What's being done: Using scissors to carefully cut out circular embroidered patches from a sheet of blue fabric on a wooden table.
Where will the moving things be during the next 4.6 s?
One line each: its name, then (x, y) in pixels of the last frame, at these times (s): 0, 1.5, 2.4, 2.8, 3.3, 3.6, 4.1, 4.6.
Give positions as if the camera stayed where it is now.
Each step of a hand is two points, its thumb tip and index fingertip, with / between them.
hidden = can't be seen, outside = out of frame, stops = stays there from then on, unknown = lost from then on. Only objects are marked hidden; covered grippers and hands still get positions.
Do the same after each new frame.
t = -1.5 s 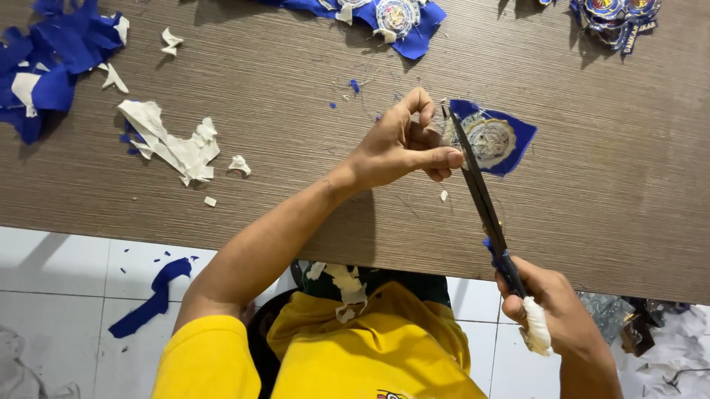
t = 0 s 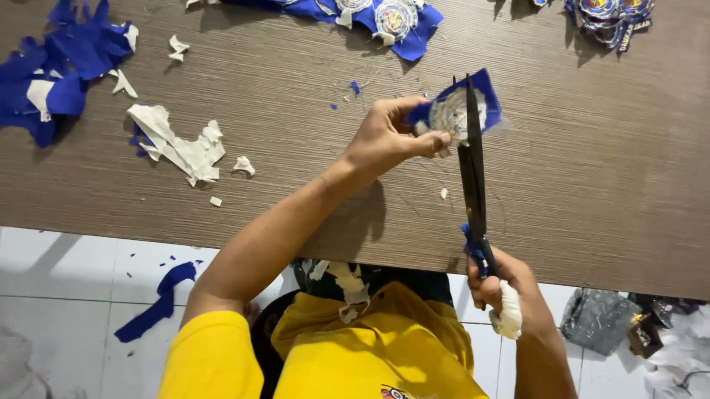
round embroidered patch with blue fabric edge: (459, 112) (448, 127) (450, 155) (454, 160) (447, 154) (453, 159) (449, 157) (444, 150)
left hand: (449, 145)/(446, 130) (455, 151)/(453, 149) (463, 156)/(459, 149) (465, 160)/(451, 166) (460, 155)/(437, 165) (464, 159)/(445, 170) (462, 158)/(435, 168) (456, 154)/(433, 165)
right hand: (490, 280)/(469, 275) (490, 279)/(459, 260) (495, 289)/(465, 276) (490, 288)/(463, 274) (483, 284)/(466, 280) (488, 291)/(464, 279) (482, 284)/(468, 282) (474, 282)/(470, 283)

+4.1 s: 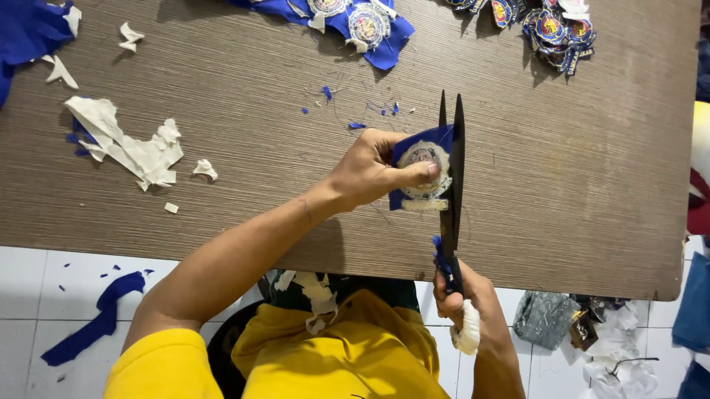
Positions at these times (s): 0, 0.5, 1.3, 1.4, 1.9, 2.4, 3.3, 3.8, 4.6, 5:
left hand: (437, 171)/(410, 180) (431, 167)/(407, 176) (441, 173)/(443, 175) (438, 172)/(441, 169) (439, 165)/(435, 161) (439, 174)/(433, 173) (438, 172)/(430, 171) (437, 168)/(436, 172) (435, 172)/(435, 167) (429, 181)/(414, 185)
right hand: (454, 295)/(438, 292) (446, 293)/(440, 293) (439, 290)/(432, 289) (438, 288)/(435, 290) (468, 310)/(437, 291) (463, 301)/(436, 256) (451, 292)/(443, 290) (443, 285)/(438, 289) (451, 291)/(444, 296) (459, 309)/(452, 308)

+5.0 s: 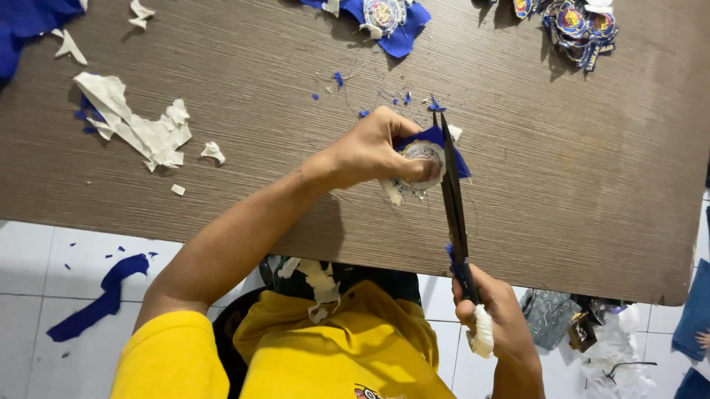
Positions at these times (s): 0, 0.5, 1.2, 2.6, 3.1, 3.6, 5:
large black scissors: (456, 226) (454, 225) (455, 218) (451, 231) (452, 221) (454, 223) (466, 215)
round embroidered patch with blue fabric edge: (423, 164) (420, 160) (433, 172) (412, 175) (425, 184) (425, 186) (437, 174)
left hand: (441, 171)/(425, 175) (431, 165)/(416, 167) (444, 169)/(433, 176) (422, 181)/(400, 183) (445, 172)/(428, 190) (448, 175)/(419, 187) (443, 168)/(442, 174)
right hand: (464, 303)/(456, 301) (462, 302)/(452, 295) (462, 299)/(439, 283) (451, 309)/(454, 307) (450, 297)/(440, 291) (464, 310)/(440, 290) (447, 268)/(445, 278)

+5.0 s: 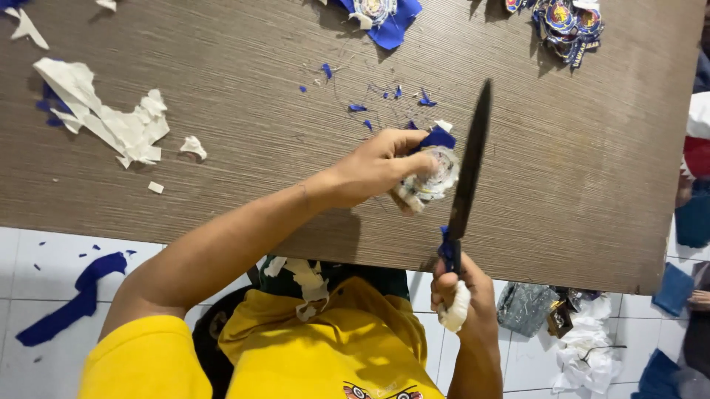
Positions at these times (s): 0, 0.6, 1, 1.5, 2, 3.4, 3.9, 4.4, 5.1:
large black scissors: (459, 213) (458, 224) (452, 234) (454, 229) (457, 225) (451, 216) stops
round embroidered patch with blue fabric edge: (433, 172) (432, 113) (428, 109) (433, 118) (439, 126) (430, 129) (437, 148) stops
left hand: (439, 166)/(437, 172) (428, 134)/(413, 85) (438, 136)/(431, 112) (438, 147)/(434, 121) (444, 152)/(441, 128) (442, 154)/(441, 121) (446, 154)/(436, 139) (442, 155)/(433, 138) (445, 156)/(432, 147)
right hand: (440, 266)/(438, 276) (442, 275)/(440, 280) (450, 267)/(440, 292) (468, 314)/(433, 282) (478, 313)/(437, 289) (450, 293)/(436, 281) (457, 296)/(440, 286) (458, 297)/(440, 286) (450, 256)/(439, 283)

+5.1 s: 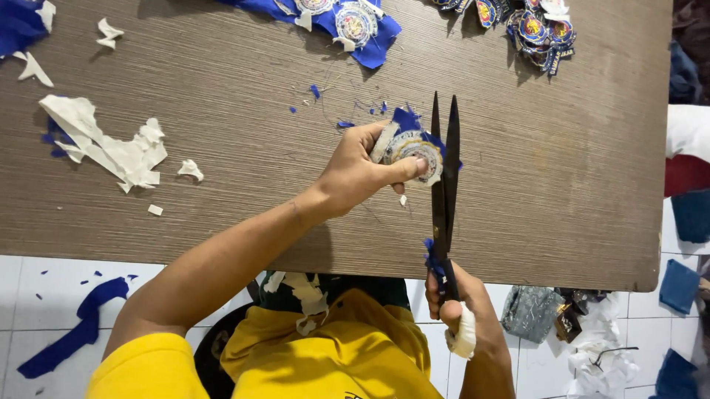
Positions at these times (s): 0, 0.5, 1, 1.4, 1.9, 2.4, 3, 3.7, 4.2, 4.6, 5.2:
large black scissors: (443, 224) (442, 222) (440, 217) (440, 222) (440, 220) (440, 223) (442, 224) (438, 235) (439, 223) (461, 214) (440, 221)
round embroidered patch with blue fabric edge: (415, 157) (408, 153) (413, 168) (410, 167) (410, 169) (417, 171) (409, 169) (400, 178) (413, 184) (408, 163) (408, 156)
left hand: (426, 166)/(413, 158) (422, 162)/(411, 158) (428, 174)/(419, 169) (428, 177)/(416, 174) (427, 173)/(421, 177) (429, 174)/(422, 180) (426, 178)/(417, 177) (420, 179)/(371, 175) (430, 179)/(421, 187) (422, 167)/(411, 166) (430, 167)/(417, 155)
right hand: (442, 262)/(434, 290) (443, 298)/(432, 290) (440, 294)/(429, 285) (447, 281)/(426, 281) (450, 304)/(423, 284) (454, 304)/(425, 286) (450, 302)/(431, 290) (460, 317)/(430, 295) (454, 306)/(430, 288) (466, 296)/(435, 278) (451, 294)/(432, 290)

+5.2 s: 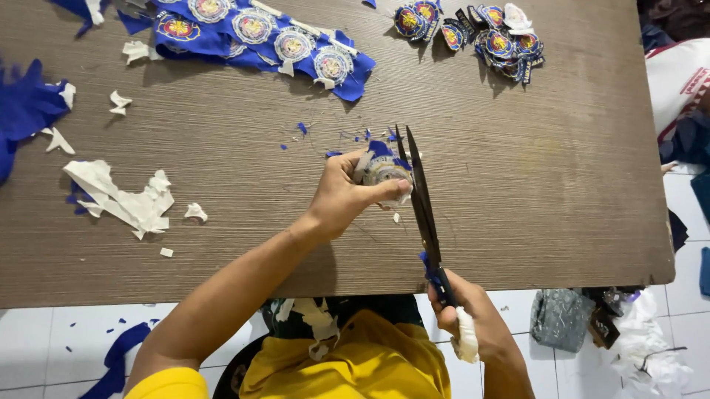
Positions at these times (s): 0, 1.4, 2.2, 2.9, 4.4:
round embroidered patch with blue fabric edge: (387, 180) (386, 176) (384, 173) (387, 178) (398, 168)
left hand: (407, 187)/(396, 178) (403, 181)/(395, 166) (402, 179)/(393, 163) (403, 182)/(395, 171) (401, 182)/(400, 168)
right hand: (445, 305)/(433, 304) (452, 314)/(425, 292) (429, 295)/(432, 294) (453, 307)/(422, 298) (454, 314)/(421, 282)

